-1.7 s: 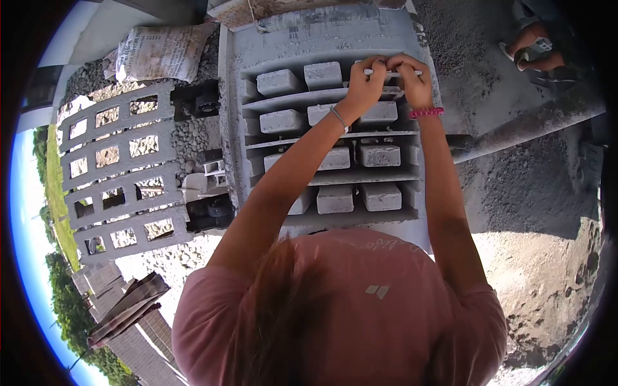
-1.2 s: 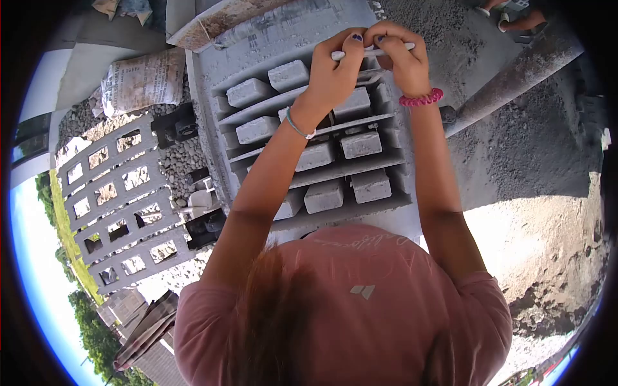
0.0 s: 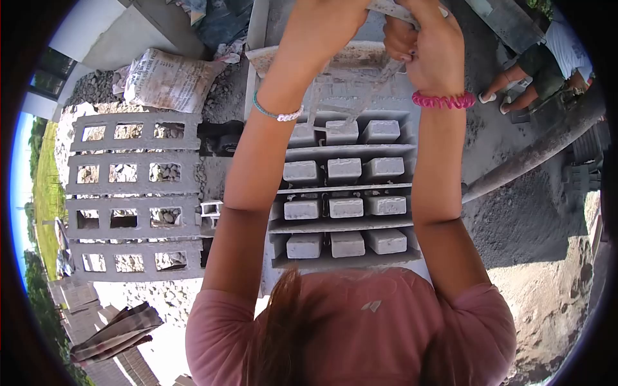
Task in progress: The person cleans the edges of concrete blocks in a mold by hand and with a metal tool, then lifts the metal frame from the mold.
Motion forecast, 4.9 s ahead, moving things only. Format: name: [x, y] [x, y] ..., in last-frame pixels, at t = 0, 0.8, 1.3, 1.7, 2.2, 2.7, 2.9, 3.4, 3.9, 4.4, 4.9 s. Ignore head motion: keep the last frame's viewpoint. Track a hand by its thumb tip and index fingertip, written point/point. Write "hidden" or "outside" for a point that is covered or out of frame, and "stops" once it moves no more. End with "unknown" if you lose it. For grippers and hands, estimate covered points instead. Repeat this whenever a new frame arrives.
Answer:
metal tamping tool with bar handle: [365, 72] [394, 96] [331, 95] [297, 108] [311, 87] [386, 98] [429, 94] [406, 98] [423, 89] [466, 95] [405, 131]
left hand: outside [388, 80]/[395, 82] [324, 73]/[332, 72] [289, 89]/[297, 87] [299, 76]/[308, 74] [381, 85]/[384, 87] [428, 79]/[429, 82] [397, 80]/[398, 84] [428, 54]/[426, 64] [496, 47]/[493, 45] [408, 120]/[409, 121]
right hand: outside [404, 80]/[396, 78] [343, 74]/[333, 79] [305, 91]/[298, 98] [316, 73]/[310, 80] [396, 86]/[388, 91] [439, 81]/[431, 85] [413, 81]/[406, 85] [441, 56]/[432, 57] [514, 47]/[494, 31] [417, 114]/[411, 113]

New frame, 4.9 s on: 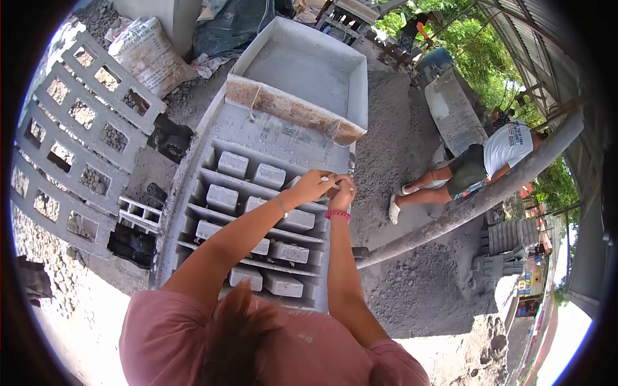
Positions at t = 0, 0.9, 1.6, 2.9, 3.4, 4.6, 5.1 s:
metal tamping tool with bar handle: [326, 190] [240, 160] [214, 155] [373, 175] [315, 274] [318, 361] [314, 328]
left hand: [333, 180]/[333, 183] [240, 140]/[248, 142] [213, 134]/[218, 139] [377, 142]/[371, 164] [300, 227]/[314, 209] [321, 334]/[322, 319] [339, 290]/[339, 285]
right hand: [341, 179]/[336, 178] [256, 145]/[246, 148] [227, 139]/[217, 141] [398, 164]/[384, 163] [361, 295]/[350, 288] [352, 358]/[337, 355] [357, 306]/[341, 301]

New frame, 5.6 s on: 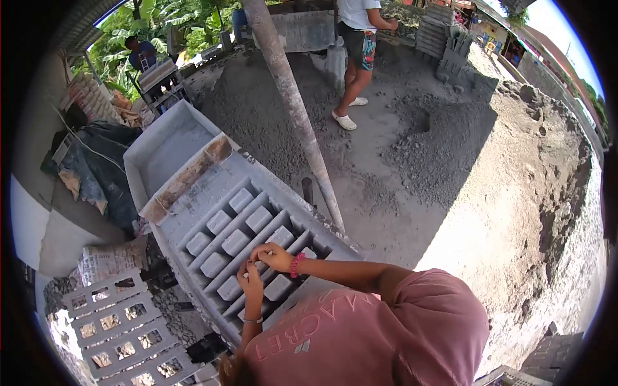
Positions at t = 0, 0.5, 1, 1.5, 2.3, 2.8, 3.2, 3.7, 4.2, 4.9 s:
metal tamping tool with bar handle: [259, 270] [261, 283] [254, 279] [257, 283] [265, 269] [282, 269] [291, 259] [294, 255] [292, 253] [275, 264]
left hand: [250, 261]/[257, 268] [252, 277]/[260, 280] [242, 277]/[251, 284] [246, 277]/[254, 286] [255, 262]/[263, 266] [266, 259]/[274, 261] [281, 249]/[285, 247] [283, 247]/[287, 246] [283, 250]/[288, 249] [266, 266]/[272, 260]
right hand: [258, 256]/[252, 260] [262, 274]/[260, 279] [253, 275]/[253, 279] [258, 274]/[257, 278] [266, 260]/[264, 263] [276, 254]/[273, 260] [286, 240]/[285, 248] [288, 240]/[286, 245] [290, 243]/[284, 244] [274, 255]/[265, 255]

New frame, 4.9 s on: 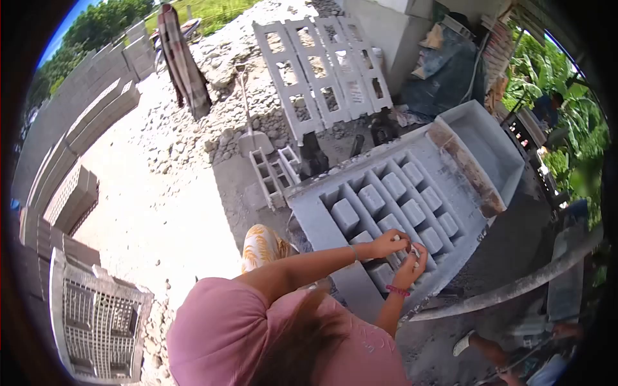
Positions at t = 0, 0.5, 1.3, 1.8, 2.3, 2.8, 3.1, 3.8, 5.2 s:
metal tamping tool with bar handle: [404, 253] [407, 252] [423, 270] [429, 268] [426, 265] [400, 251] [397, 245] [385, 219] [390, 209]
left hand: [407, 244]/[408, 250] [410, 242]/[411, 245] [431, 257]/[429, 264] [431, 254]/[432, 261] [430, 252]/[431, 259] [404, 232]/[404, 239] [402, 227]/[402, 233] [390, 204]/[386, 203] [396, 193]/[393, 202]
right hand: [411, 253]/[413, 244] [419, 250]/[417, 242] [433, 270]/[434, 263] [444, 273]/[445, 265] [441, 270]/[441, 264] [414, 256]/[415, 248] [412, 251]/[411, 242] [404, 223]/[398, 218] [406, 206]/[397, 209]

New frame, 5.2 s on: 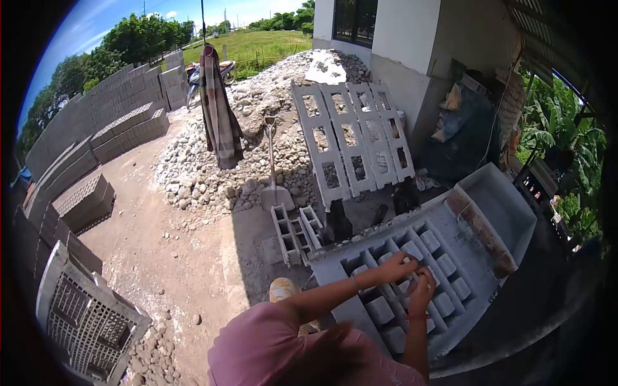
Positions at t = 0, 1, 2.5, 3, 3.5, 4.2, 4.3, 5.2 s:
metal tamping tool with bar handle: [408, 277] [425, 317] [434, 331] [439, 322] [434, 324] [462, 338] [443, 331] [389, 316]
left hand: [415, 262]/[412, 270] [432, 309]/[434, 310] [440, 327]/[440, 329] [443, 314]/[442, 318] [441, 318]/[440, 320] [486, 320]/[479, 327] [460, 315]/[456, 322] [402, 305]/[399, 306]
right hand: [423, 275]/[415, 277] [430, 320]/[433, 315] [432, 337]/[438, 328] [447, 325]/[446, 317] [443, 328]/[439, 322] [484, 335]/[480, 315] [459, 329]/[454, 319] [403, 313]/[393, 311]

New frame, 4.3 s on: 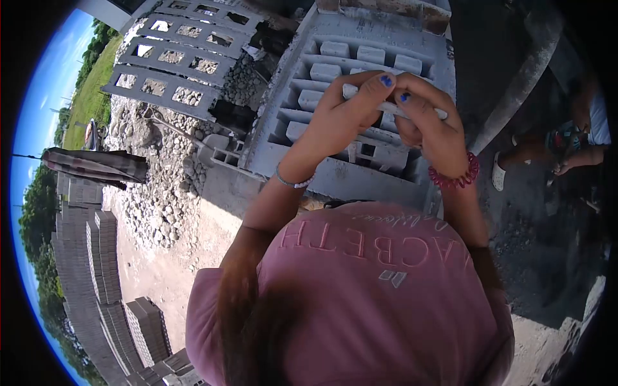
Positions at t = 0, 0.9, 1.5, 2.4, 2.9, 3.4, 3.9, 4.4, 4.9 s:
metal tamping tool with bar handle: [388, 118] [337, 148] [317, 140] [384, 147] [389, 158] [356, 146] [307, 139] [291, 133] [293, 126]
left hand: [386, 79]/[398, 93] [335, 127]/[338, 129] [313, 121]/[319, 132] [384, 132]/[386, 141] [387, 142]/[389, 154] [357, 125]/[357, 139] [304, 117]/[314, 131] [285, 113]/[294, 122] [292, 104]/[300, 116]
right hand: [407, 99]/[385, 92] [349, 133]/[338, 139] [324, 136]/[320, 140] [394, 141]/[385, 150] [397, 148]/[385, 159] [361, 136]/[352, 150] [312, 131]/[308, 148] [294, 125]/[293, 137] [300, 117]/[299, 134]

